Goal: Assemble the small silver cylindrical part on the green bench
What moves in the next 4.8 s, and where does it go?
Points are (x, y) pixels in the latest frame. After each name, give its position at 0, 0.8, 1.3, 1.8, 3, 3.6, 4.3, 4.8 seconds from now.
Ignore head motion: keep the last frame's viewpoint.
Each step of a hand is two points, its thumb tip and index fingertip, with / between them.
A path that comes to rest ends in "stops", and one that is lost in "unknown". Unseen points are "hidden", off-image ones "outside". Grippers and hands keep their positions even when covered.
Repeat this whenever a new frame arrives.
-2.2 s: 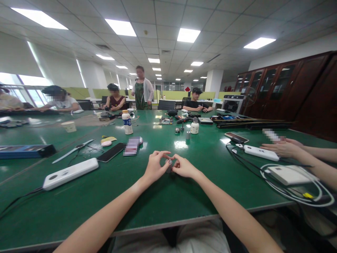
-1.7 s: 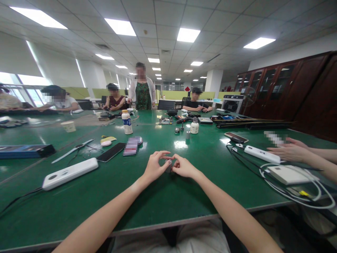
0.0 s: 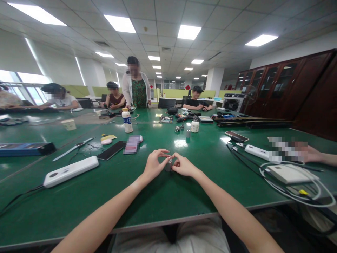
left hand: (170, 158)/(169, 154) (171, 160)/(170, 153) (169, 157)/(168, 152) (163, 162)/(164, 156) (169, 160)/(171, 152) (171, 159)/(169, 151) (163, 162)/(164, 156) (168, 157)/(168, 151)

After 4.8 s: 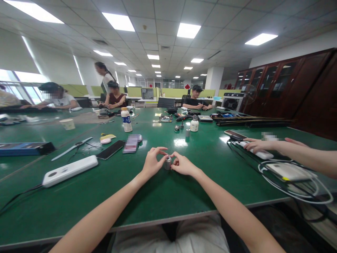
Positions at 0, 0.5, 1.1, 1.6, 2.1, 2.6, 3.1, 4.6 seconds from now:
left hand: (167, 156)/(168, 150) (168, 157)/(168, 151) (167, 158)/(170, 153) (167, 158)/(169, 155) (169, 157)/(170, 153) (168, 159)/(170, 154) (167, 159)/(170, 154) (162, 160)/(162, 154)

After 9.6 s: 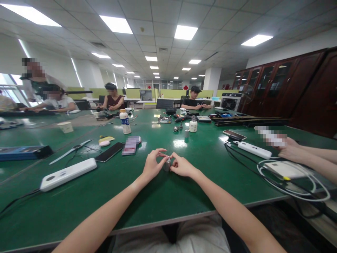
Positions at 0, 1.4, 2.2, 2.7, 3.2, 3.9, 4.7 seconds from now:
left hand: (167, 157)/(166, 151) (169, 158)/(166, 150) (168, 158)/(166, 149) (166, 154)/(163, 147) (162, 162)/(163, 156) (167, 158)/(167, 151) (167, 159)/(167, 152)

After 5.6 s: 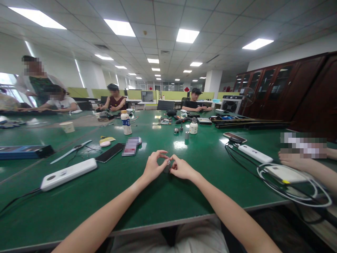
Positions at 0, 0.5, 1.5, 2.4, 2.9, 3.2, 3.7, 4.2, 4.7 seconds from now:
right hand: (172, 171)/(168, 163) (171, 171)/(167, 163) (172, 171)/(168, 163) (171, 171)/(168, 163) (182, 156)/(179, 153) (195, 151)/(197, 152) (173, 171)/(165, 160) (166, 170)/(164, 161) (165, 169)/(166, 166)

